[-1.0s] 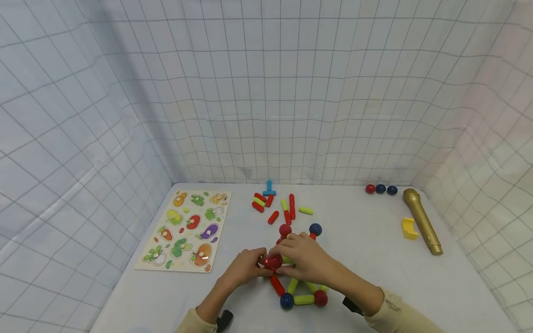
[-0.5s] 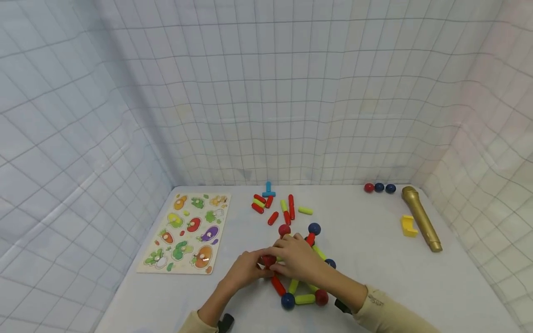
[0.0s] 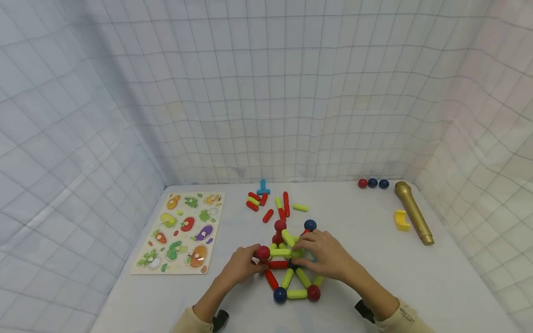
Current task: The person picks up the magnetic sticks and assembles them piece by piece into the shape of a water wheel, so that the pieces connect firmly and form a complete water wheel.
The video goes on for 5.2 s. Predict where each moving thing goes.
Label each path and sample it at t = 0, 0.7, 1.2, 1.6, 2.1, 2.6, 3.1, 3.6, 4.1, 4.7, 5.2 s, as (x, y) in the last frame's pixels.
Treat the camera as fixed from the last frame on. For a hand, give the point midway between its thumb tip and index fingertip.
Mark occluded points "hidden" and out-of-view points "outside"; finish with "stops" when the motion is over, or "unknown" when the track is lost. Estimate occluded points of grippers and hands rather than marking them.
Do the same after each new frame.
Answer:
red magnetic ball: (263, 253) (276, 226) stops
red magnetic stick: (268, 216) (268, 216) (267, 215) (256, 217) (286, 244) stops
red magnetic stick: (282, 215) (282, 215) (282, 215) (282, 215) (282, 215) (282, 215) (282, 218) (273, 217) (262, 215) (270, 257) (271, 260)
lime green magnetic stick: (278, 203) (278, 203) (278, 203) (278, 203) (278, 203) (278, 203) (278, 203) (272, 205) (267, 207) stops
left hand: (260, 261) (267, 233) (260, 215) (255, 220) (280, 246) (264, 236) (270, 218) (269, 219) (257, 220) (267, 262) (265, 268)

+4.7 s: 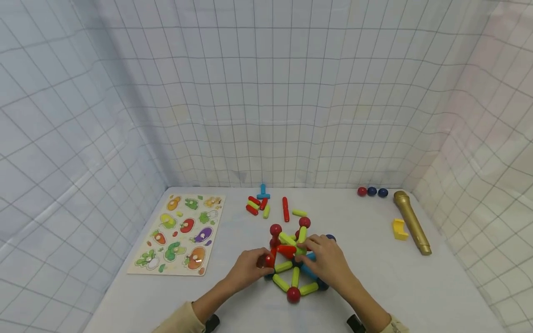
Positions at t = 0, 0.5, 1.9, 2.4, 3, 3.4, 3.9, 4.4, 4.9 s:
magnetic stick and ball wheel: (296, 258) (294, 259) (292, 259) (292, 258) (289, 260) (290, 260) (288, 258) (291, 259) (283, 267)
red magnetic ball: (276, 230) (276, 230) (276, 230) (276, 230) (276, 230) (276, 230) (276, 230) (273, 226) (264, 233)
red magnetic ball: (361, 191) (361, 191) (348, 198) (300, 212) (260, 241) (258, 249) (258, 253) (258, 253) (248, 262)
red magnetic stick: (286, 249) (286, 249) (286, 249) (286, 249) (281, 250) (278, 251) (274, 252) (275, 251) (266, 260)
dark blue magnetic ball: (372, 191) (372, 191) (374, 194) (373, 202) stops
left hand: (265, 265) (263, 271) (258, 266) (256, 263) (258, 259) (257, 258) (257, 262) (256, 265) (247, 273)
right hand: (289, 253) (288, 252) (339, 201) (290, 216) (250, 244) (248, 252) (271, 240) (312, 254) (303, 258)

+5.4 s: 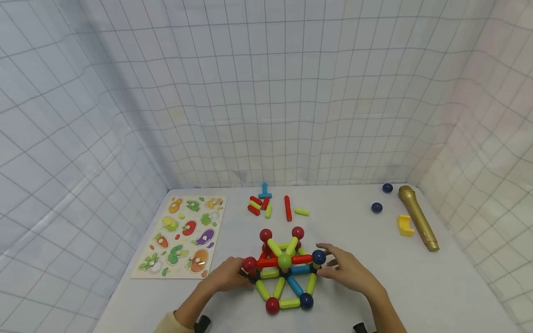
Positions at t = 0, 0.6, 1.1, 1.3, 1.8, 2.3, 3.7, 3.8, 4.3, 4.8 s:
lime green magnetic stick: (268, 212) (268, 212) (268, 212) (268, 212) (268, 212) (268, 212) (274, 211) (277, 210) (279, 223) (284, 231)
red magnetic stick: (253, 210) (256, 212) (249, 221) (244, 229) (250, 245) (259, 250) stops
left hand: (246, 275) (248, 213) (242, 224) (238, 226) (243, 241) (254, 248) (264, 214) (268, 213) (270, 225) (274, 233)
right hand: (307, 257) (270, 268) (271, 267) (272, 266) (272, 266) (272, 266) (271, 266) (272, 266) (271, 265) (275, 257)

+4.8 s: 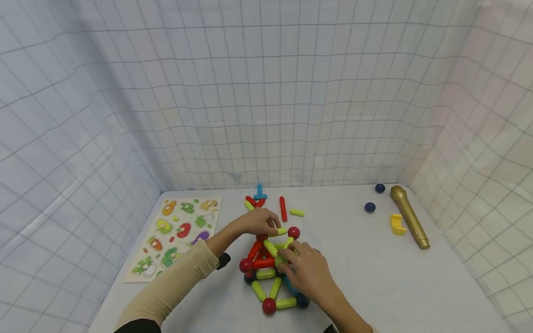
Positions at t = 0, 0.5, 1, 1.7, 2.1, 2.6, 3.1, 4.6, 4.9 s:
magnetic stick and ball wheel: (279, 269) (280, 269) (277, 268) (283, 261) (283, 262) (283, 261) (283, 261) (283, 260) (277, 256)
red magnetic ball: (261, 237) hidden hidden (255, 263) (254, 263) (254, 263) (254, 263) (254, 265) (257, 269)
red magnetic ball: (246, 265) (246, 265) (246, 271) (284, 287) (283, 288) (283, 288) (283, 288) (281, 290) (288, 276)
red magnetic stick: (264, 264) (264, 264) (263, 265) (285, 268) stops
lime green magnetic stick: (281, 231) (280, 233) (276, 233) (258, 246) (258, 247) (258, 247) (258, 247) (258, 249) (253, 253)
red magnetic stick: (255, 250) (255, 250) (253, 253) (270, 275) (269, 275) (269, 275) (269, 275) (267, 276) (273, 274)
lime green magnetic stick: (249, 205) (249, 205) (249, 205) (249, 205) (251, 210) (246, 215) (260, 213) hidden (261, 231)
left hand: (271, 233) (270, 234) (269, 232) (252, 232) (241, 209) (236, 216) (253, 209) (279, 224) (264, 222)
right hand: (272, 257) (282, 241) (268, 260) (279, 251) (275, 251) (273, 250) (274, 250) (268, 269) (271, 271)

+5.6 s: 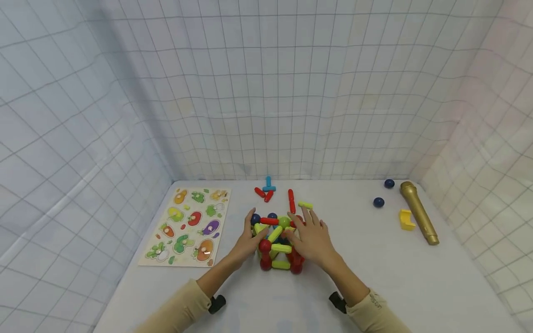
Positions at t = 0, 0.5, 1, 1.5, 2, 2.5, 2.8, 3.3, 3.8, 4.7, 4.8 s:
magnetic stick and ball wheel: (284, 240) (284, 245) (284, 242) (284, 243) (287, 241) (289, 235) (291, 229) (292, 225) (292, 235) (294, 253) (294, 250)
red magnetic ball: hidden hidden (300, 255) (300, 255) (304, 254) (306, 254) (308, 254) (310, 253) (310, 267) (310, 282) (310, 280)
red magnetic ball: (311, 244) (321, 228) (315, 229) (315, 230) (317, 227) (321, 225) (324, 224) (325, 223) (328, 240) (330, 272) (330, 269)
red magnetic stick: (294, 259) (294, 259) (294, 259) (300, 229) (302, 227) (306, 224) (307, 223) (308, 223) (310, 241) (312, 271) (312, 268)
lime green magnetic stick: (281, 248) (282, 253) (283, 254) (283, 254) (287, 254) (289, 253) (291, 253) (292, 252) (292, 267) hidden hidden
red magnetic stick: hidden hidden (308, 242) (309, 242) (311, 240) (314, 240) (315, 238) (317, 238) (318, 255) hidden hidden
lime green magnetic stick: (259, 230) (260, 236) (259, 238) (260, 239) (262, 239) (265, 237) (266, 237) (268, 237) (268, 254) hidden hidden
left hand: (253, 218) (253, 223) (242, 221) (253, 237) (251, 234) (254, 225) (256, 218) (260, 211) (259, 216) (257, 231) (258, 228)

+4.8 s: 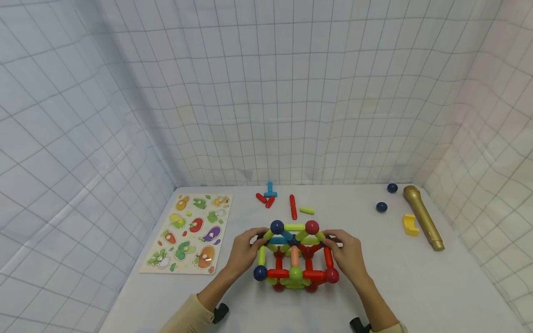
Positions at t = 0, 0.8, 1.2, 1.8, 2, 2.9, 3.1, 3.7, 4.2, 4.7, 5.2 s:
magnetic stick and ball wheel: (295, 256) (297, 245) stops
red magnetic ball: (311, 287) (311, 275) stops
red magnetic stick: (314, 275) (314, 264) stops
red magnetic stick: (270, 202) (270, 202) (271, 201) (260, 210) (255, 216) (287, 252) (287, 255) (287, 256) (287, 256) (287, 256) hidden
red magnetic stick: (261, 198) (261, 198) (261, 198) (261, 198) (261, 198) (261, 198) (261, 198) (260, 200) (264, 206) (270, 215) (305, 255)
left hand: (259, 234) (263, 217) (265, 203) (255, 211) (252, 217) (284, 254) (283, 255) (249, 201) (250, 203) (265, 212) (301, 254)

